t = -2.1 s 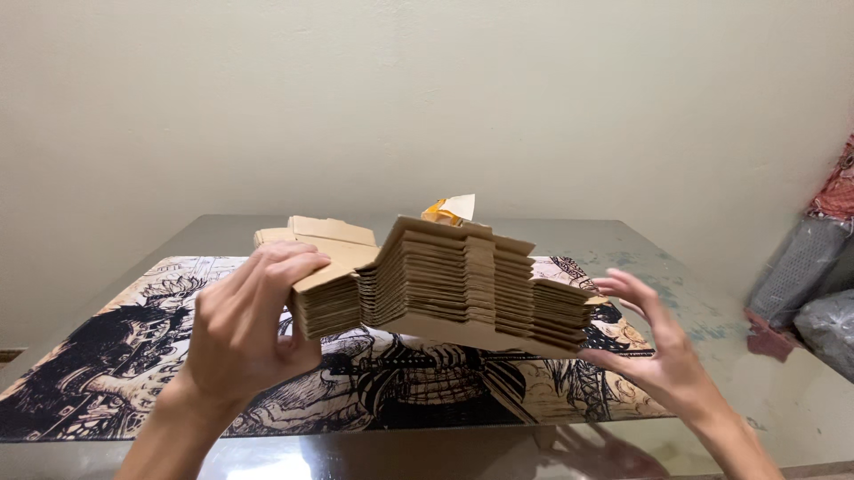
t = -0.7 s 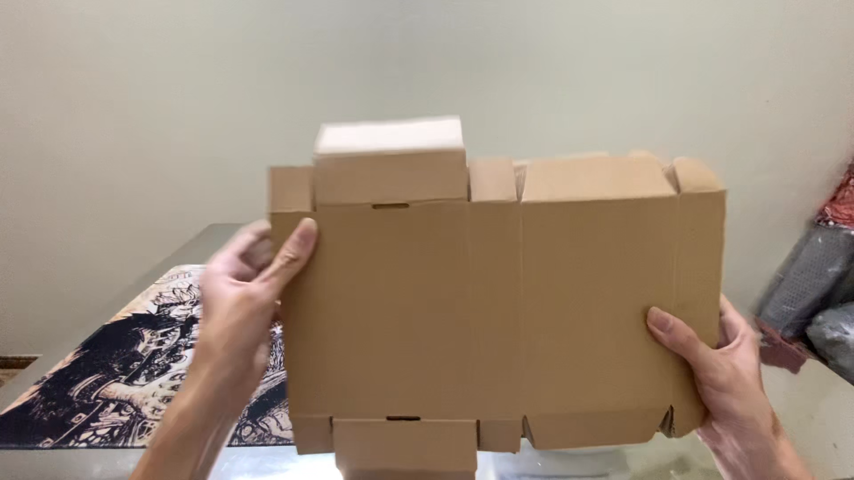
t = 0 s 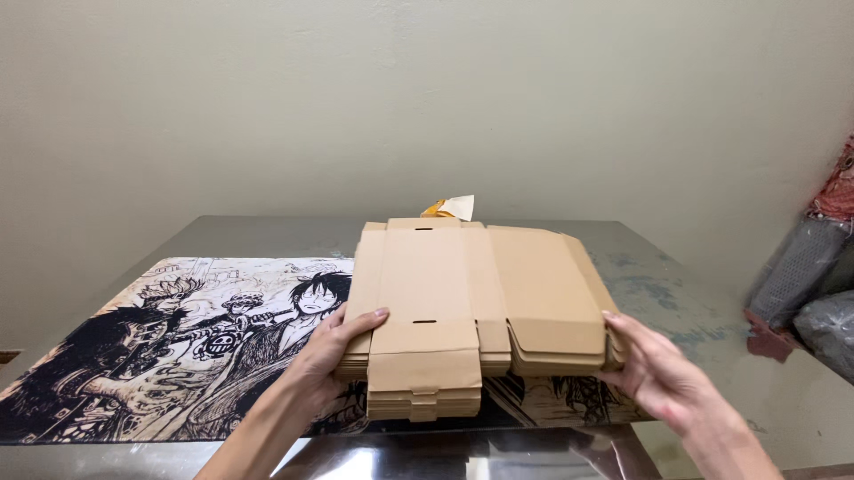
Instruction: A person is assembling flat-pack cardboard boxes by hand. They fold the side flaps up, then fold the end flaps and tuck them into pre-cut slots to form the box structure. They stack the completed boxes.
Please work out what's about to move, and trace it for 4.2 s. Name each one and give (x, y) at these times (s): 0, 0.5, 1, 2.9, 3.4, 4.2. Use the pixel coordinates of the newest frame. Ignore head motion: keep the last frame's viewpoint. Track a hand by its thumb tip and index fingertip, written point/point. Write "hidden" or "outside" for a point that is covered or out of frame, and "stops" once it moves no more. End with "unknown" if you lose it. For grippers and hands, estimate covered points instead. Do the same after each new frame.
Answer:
stack of flat brown cardboard box blanks: (478, 309) (480, 327) (488, 335) (492, 311) stops
left hand: (387, 321)/(384, 315) (402, 355)/(394, 336) (414, 368)/(399, 344) unknown
right hand: (611, 328)/(604, 318) (592, 342)/(604, 322) (600, 345)/(609, 327) (601, 331)/(606, 346) (599, 339)/(606, 352) (567, 344)/(574, 348)

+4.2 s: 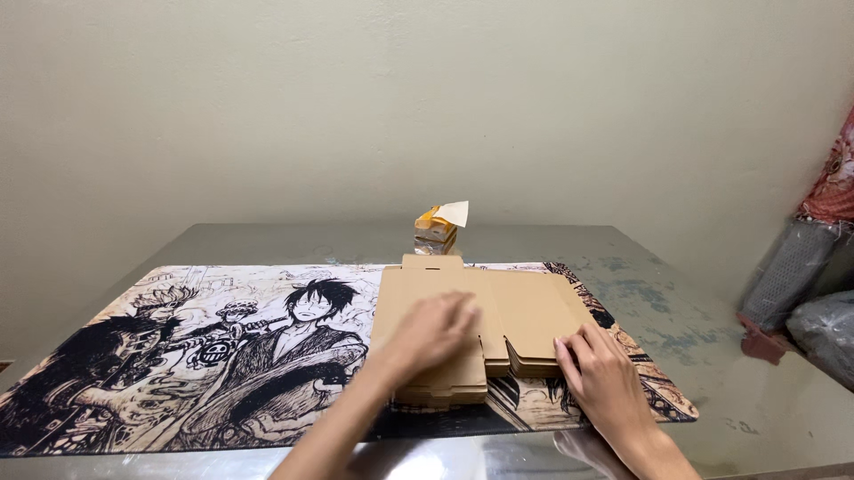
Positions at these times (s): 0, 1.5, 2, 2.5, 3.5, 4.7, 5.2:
stack of flat brown cardboard box blanks: (480, 324) (480, 324) (480, 324) (480, 324) (481, 328) (472, 342) (471, 347)
left hand: (477, 317)/(473, 300) (453, 339)/(394, 292) (455, 339)/(395, 293) (458, 344)/(406, 297) (423, 320)/(384, 293) (393, 294)/(368, 282) (388, 306)/(362, 308)

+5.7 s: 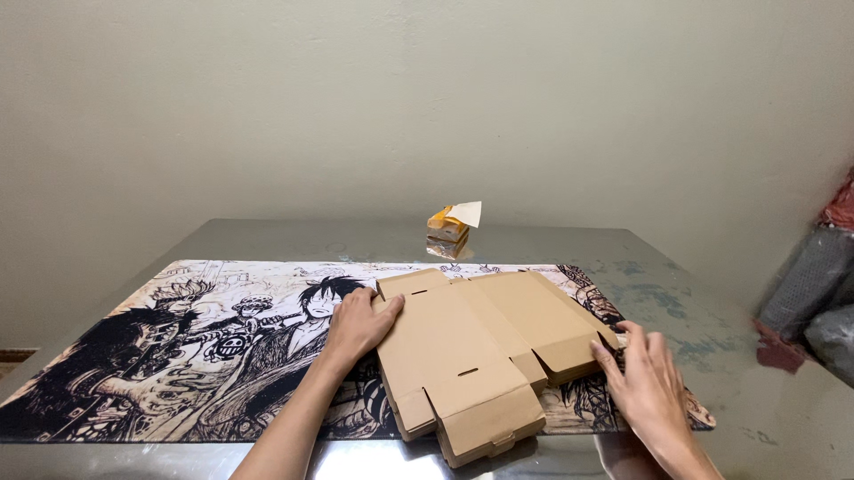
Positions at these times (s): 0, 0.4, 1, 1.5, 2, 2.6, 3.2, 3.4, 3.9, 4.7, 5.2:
left hand: (401, 301)/(377, 303) (389, 293)/(369, 324) (382, 294)/(365, 314) (508, 386)/(505, 362) (511, 390)/(520, 371) (511, 386)/(514, 366) (514, 400)/(509, 383) (508, 424)/(508, 397) (493, 459)/(508, 410) (482, 464)/(505, 399) (443, 445)/(471, 389)
right hand: (593, 349)/(620, 327) (564, 335)/(586, 314) (561, 335)/(558, 326) (558, 336)/(557, 333) (546, 336)/(547, 340) (531, 331)/(547, 349) (514, 351)/(549, 343) (513, 351)/(543, 334) (531, 354)/(533, 351) (531, 395)/(519, 378) (467, 457)/(516, 360)

